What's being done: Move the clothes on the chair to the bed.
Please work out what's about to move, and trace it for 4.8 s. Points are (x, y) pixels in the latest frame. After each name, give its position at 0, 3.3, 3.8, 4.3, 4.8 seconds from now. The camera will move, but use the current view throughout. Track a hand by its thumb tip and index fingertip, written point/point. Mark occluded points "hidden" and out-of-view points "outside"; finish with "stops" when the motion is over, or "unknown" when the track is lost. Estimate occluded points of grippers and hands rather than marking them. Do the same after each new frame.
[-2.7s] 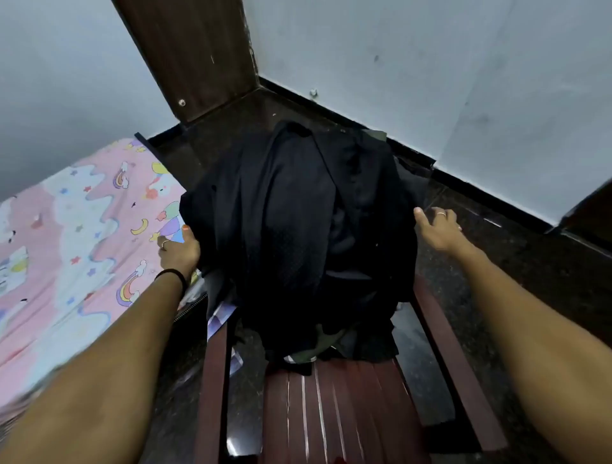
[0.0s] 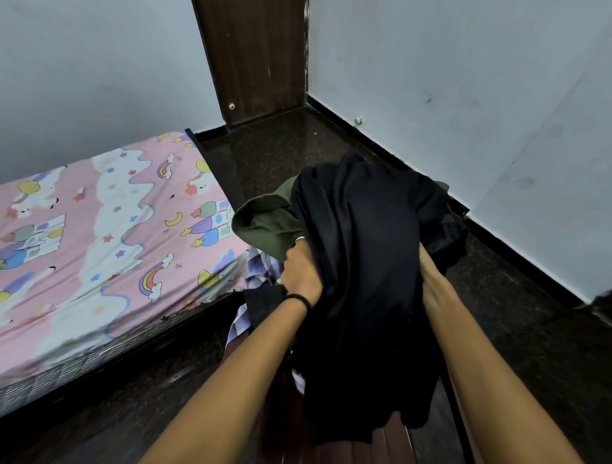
pile of dark clothes: (359, 277) hidden hidden (120, 219) (121, 228)

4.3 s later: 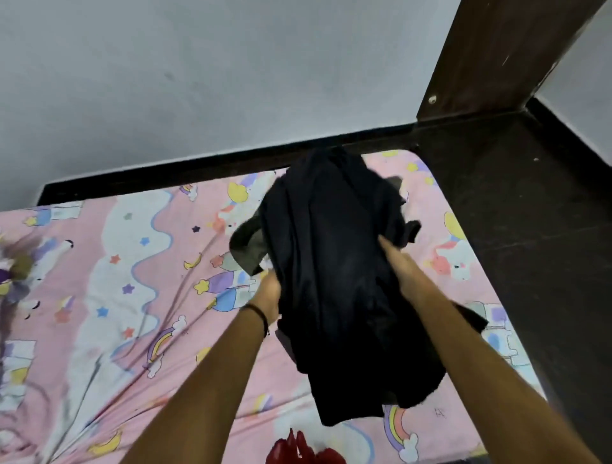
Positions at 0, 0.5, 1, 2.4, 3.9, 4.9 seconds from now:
pile of dark clothes: (342, 282) (323, 277) stops
blue striped garment: outside outside outside outside outside (426, 285)
left hand: (283, 261)/(299, 275) (314, 316)/(307, 331) (382, 418)/(354, 359) outside (458, 425)/(444, 403) (364, 285)/(354, 267)
right hand: (372, 239)/(372, 249) (366, 310)/(365, 319) (399, 426)/(427, 385) outside unknown

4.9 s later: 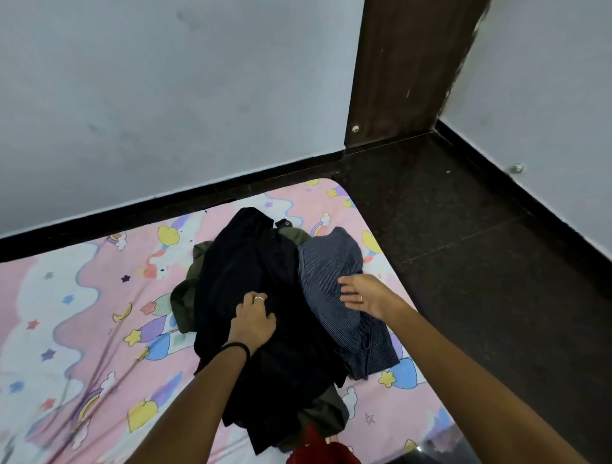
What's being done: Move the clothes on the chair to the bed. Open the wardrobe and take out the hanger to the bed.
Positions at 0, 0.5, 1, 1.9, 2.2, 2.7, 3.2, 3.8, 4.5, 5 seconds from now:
left hand: (272, 311)/(264, 295) (337, 366)/(331, 320) outside unknown
right hand: (340, 280)/(339, 282) (398, 363)/(411, 352) outside unknown

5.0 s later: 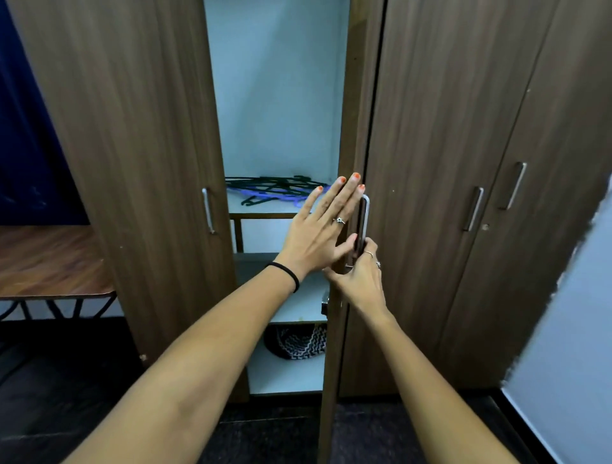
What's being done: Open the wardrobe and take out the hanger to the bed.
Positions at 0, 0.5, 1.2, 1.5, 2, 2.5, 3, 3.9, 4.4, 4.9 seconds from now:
wooden wardrobe door: (352, 225) (387, 225) (412, 222) (412, 222) (412, 222) (412, 222) hidden hidden hidden hidden
wooden wardrobe door: (143, 206) (143, 206) (143, 206) (143, 206) (143, 206) (149, 159) (162, 180) (122, 210) (37, 207) (46, 229)
left hand: (355, 231)/(356, 184) (448, 237)/(458, 190) (330, 233)/(327, 200) (249, 207)/(246, 178) (215, 170)/(207, 143) (222, 151)/(207, 112) (217, 153)/(203, 112) (112, 176)/(71, 117) outside outside
right hand: (321, 267)/(361, 240) (404, 249)/(416, 229) (331, 307)/(340, 261) (258, 279)/(264, 237) (230, 225)/(234, 194) (227, 160)/(218, 166) (218, 171)/(209, 172) (116, 196)/(95, 198) outside outside

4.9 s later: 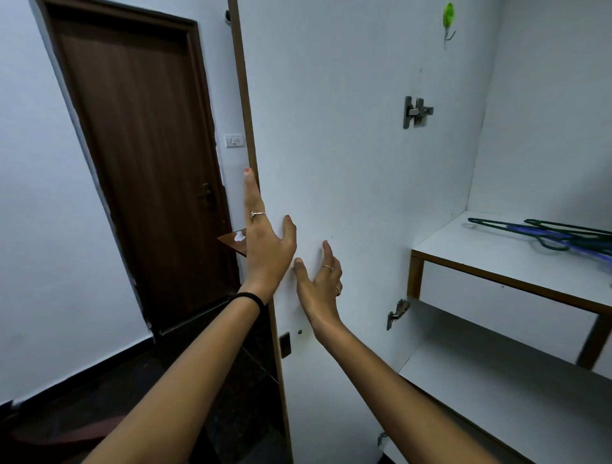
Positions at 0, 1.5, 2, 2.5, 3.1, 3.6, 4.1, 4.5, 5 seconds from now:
green plastic hanger: hidden outside outside (611, 237) (582, 210) (533, 205) (512, 198) (522, 191) (563, 188)
left hand: (288, 216)/(250, 171) (580, 259)/(572, 225) (534, 239)/(534, 213) (533, 246)/(532, 221) (544, 205)/(532, 182) (498, 209)/(505, 213) (489, 206)/(497, 209) (502, 201)/(507, 204) (537, 198)/(545, 203)
right hand: (299, 256)/(326, 240) outside outside outside outside/(609, 184) (584, 190)/(585, 176) outside outside (592, 214)/(570, 208)

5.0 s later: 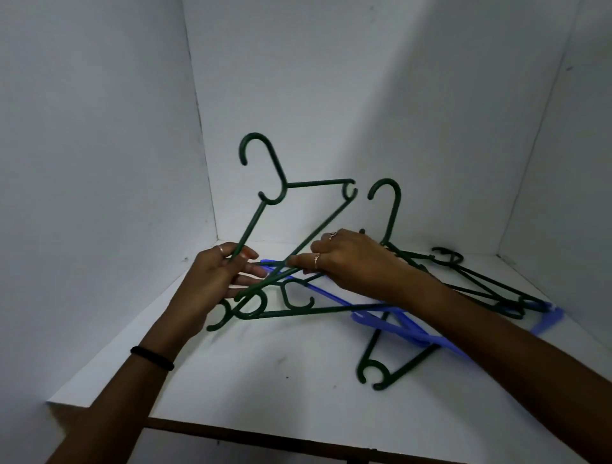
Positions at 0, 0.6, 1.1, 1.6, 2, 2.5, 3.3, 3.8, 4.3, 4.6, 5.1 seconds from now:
green plastic hanger: (282, 225) (237, 243) (183, 236) (196, 219) (234, 230) (210, 204) (309, 238) (319, 231) (312, 229) stops
green plastic hanger: (368, 282) (266, 256) (183, 253) (196, 233) (239, 244) (213, 218) (318, 247) (330, 239) (332, 236) (338, 230) (338, 234)
green plastic hanger: (292, 275) (292, 275) (282, 273) (300, 264) (294, 290) (338, 265) (333, 247) (349, 243) (338, 241) (343, 234) (339, 232)
blue plastic hanger: (459, 330) (459, 330) (459, 330) (459, 330) (459, 330) (459, 330) (459, 330) (459, 330) (468, 330) (469, 295) (383, 251)
left hand: (245, 252)/(257, 259) (209, 242)/(231, 268) (163, 258)/(168, 263) (173, 244)/(177, 250) (206, 251)/(211, 259) (197, 231)/(202, 239) (328, 236)/(338, 240) (341, 238)/(345, 231) (334, 246)/(336, 240) (336, 243)/(338, 234) (339, 243)/(339, 231)
right hand: (317, 265)/(291, 260) (229, 247)/(219, 250) (281, 316)/(282, 283) (328, 247)/(294, 241) (305, 213)/(270, 221) (325, 176)/(313, 177) (317, 149)/(308, 142) (427, 202)/(428, 205) (448, 353)/(444, 333) (435, 291)/(439, 286) (357, 187)/(363, 196)

